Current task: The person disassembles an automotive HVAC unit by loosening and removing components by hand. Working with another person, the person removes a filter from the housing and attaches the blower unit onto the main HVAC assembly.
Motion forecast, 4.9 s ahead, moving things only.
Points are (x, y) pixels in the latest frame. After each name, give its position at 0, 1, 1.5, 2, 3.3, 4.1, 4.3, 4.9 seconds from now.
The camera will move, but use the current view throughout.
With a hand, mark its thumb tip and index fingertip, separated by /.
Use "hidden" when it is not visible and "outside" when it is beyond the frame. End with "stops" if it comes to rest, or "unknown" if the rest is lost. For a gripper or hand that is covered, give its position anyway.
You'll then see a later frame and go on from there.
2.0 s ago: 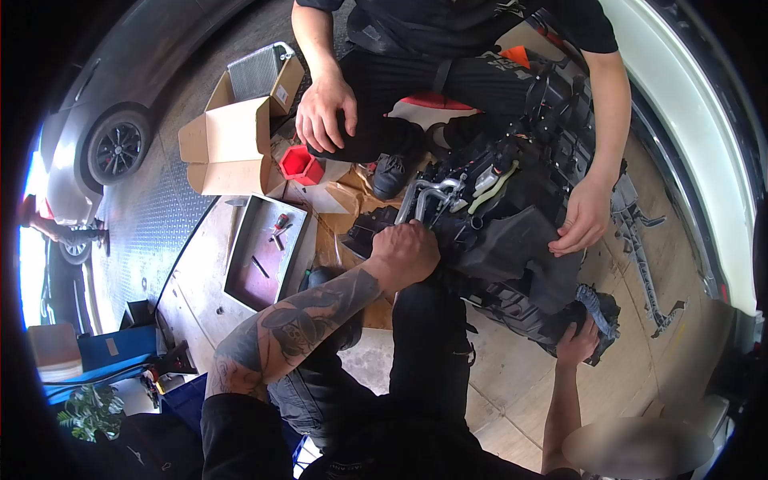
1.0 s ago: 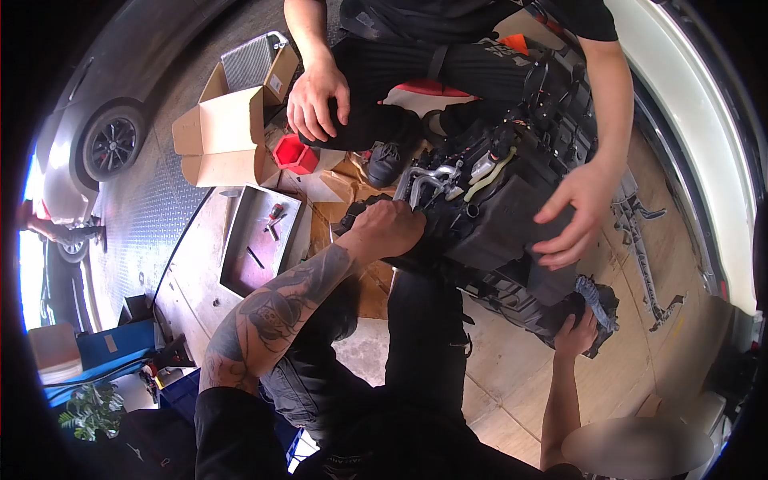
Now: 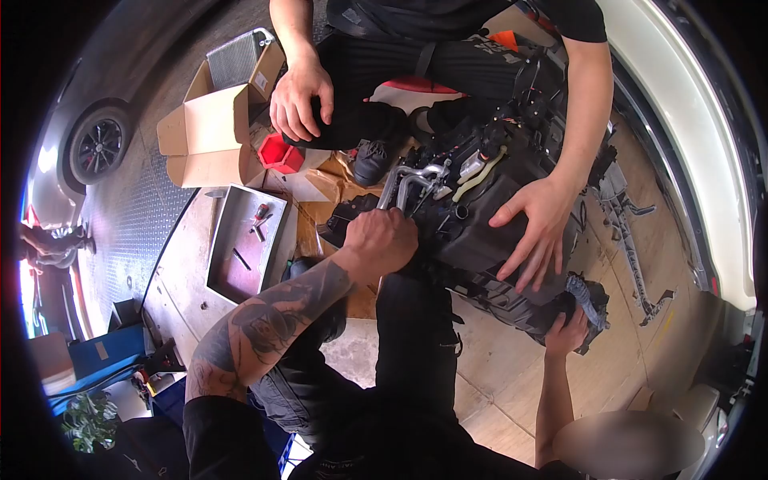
black HVAC housing with metal pipes: (490, 202) (485, 207) (483, 204) (484, 206) (476, 203) (524, 212) (520, 210) (518, 221)
left hand: (404, 228)/(392, 231) (411, 231)/(395, 226) (414, 217)/(395, 224) (412, 217)/(396, 233) (241, 251)/(241, 259) (285, 279)/(279, 272) (286, 281)/(272, 271) (301, 245)/(288, 231)

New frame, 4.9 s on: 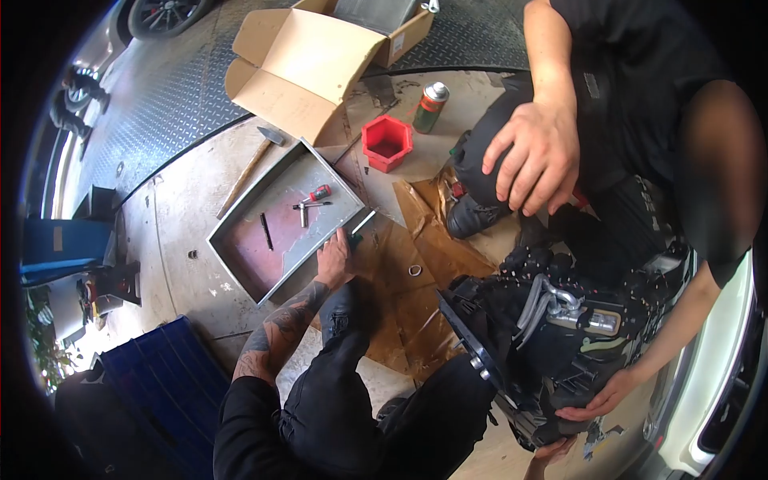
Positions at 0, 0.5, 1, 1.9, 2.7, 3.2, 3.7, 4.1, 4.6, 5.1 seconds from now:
black HVAC housing with metal pipes: (564, 342) (549, 339) (564, 327) (571, 383) (585, 377) (575, 391) (560, 375) (554, 371) (552, 362) (534, 347)
left hand: (355, 261)/(347, 237) (357, 264)/(358, 240) (445, 305)/(434, 287) (450, 187)/(446, 184) (453, 182)/(459, 177) (451, 188)/(454, 179) (455, 190)/(455, 181) (457, 188)/(455, 185) (449, 194)/(451, 189) (450, 198)/(456, 196)
right hand: (565, 437)/(576, 430) (563, 436)/(576, 430) (567, 437)/(581, 428) (554, 438)/(573, 435) (587, 392)/(604, 386) (564, 423)/(579, 421) (564, 434)/(575, 435) (559, 451)/(569, 451) (558, 448)/(570, 445) (566, 442)/(567, 445)

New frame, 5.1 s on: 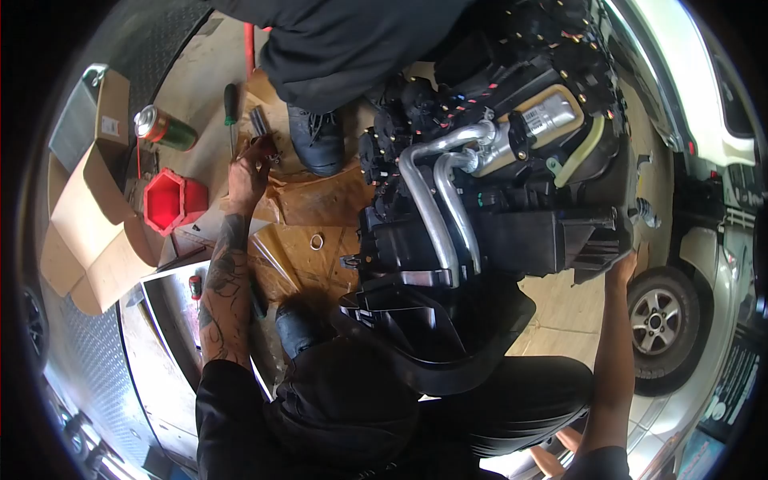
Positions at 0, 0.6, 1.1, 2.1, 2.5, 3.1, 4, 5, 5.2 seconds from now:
black HVAC housing with metal pipes: (498, 174) (492, 171) (499, 150) (566, 162) (553, 163) (511, 143) hidden (510, 174) (507, 171)
small L-shaped hex key: hidden hidden (307, 193) (484, 133) (473, 145) (471, 146) (462, 155) (478, 146) (478, 141)
hex key set in red holder: (265, 138) (264, 144) (314, 119) stops
left hand: (265, 160)/(268, 152) (271, 175)/(270, 169) (313, 191)/(309, 190) (478, 138)/(479, 127) (471, 153)/(475, 143) (465, 153)/(467, 144) (468, 159)/(465, 154) (471, 153)/(473, 149) (469, 150)/(473, 144)
right hand: (617, 235)/(619, 235) (621, 228)/(618, 233) (623, 235)/(625, 237) (630, 203)/(637, 163) (614, 211)/(627, 166) (606, 11)/(611, 27) unknown

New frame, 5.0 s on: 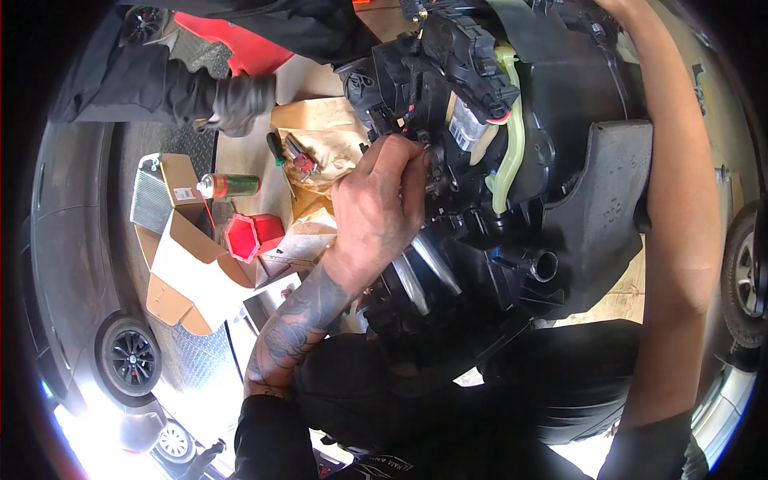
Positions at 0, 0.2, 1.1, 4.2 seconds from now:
left hand: (419, 159)/(414, 158) (417, 157)/(413, 152) (387, 164)/(425, 141) unknown

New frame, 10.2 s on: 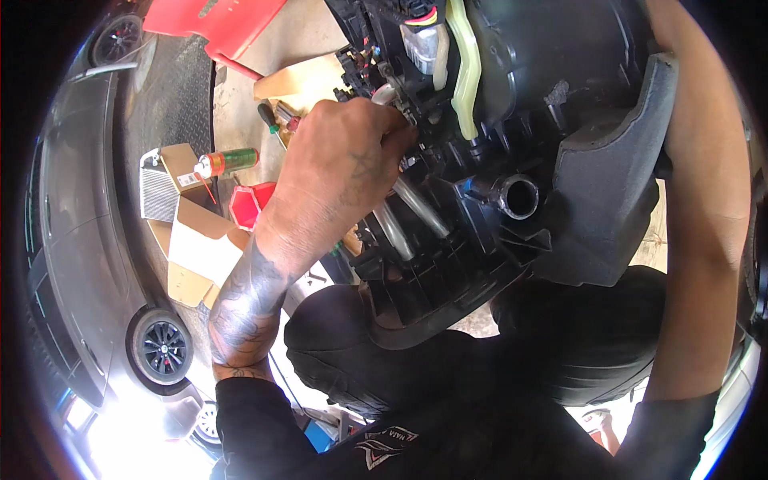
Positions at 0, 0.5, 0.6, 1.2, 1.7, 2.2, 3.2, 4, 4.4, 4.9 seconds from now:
black HVAC housing with metal pipes: hidden (494, 87) (501, 80) (532, 78) (548, 71) (530, 73) (543, 67) (531, 77) (499, 87) (486, 73)
small L-shaped hex key: hidden hidden hidden (319, 217) (314, 274) (297, 223) hidden hidden hidden hidden

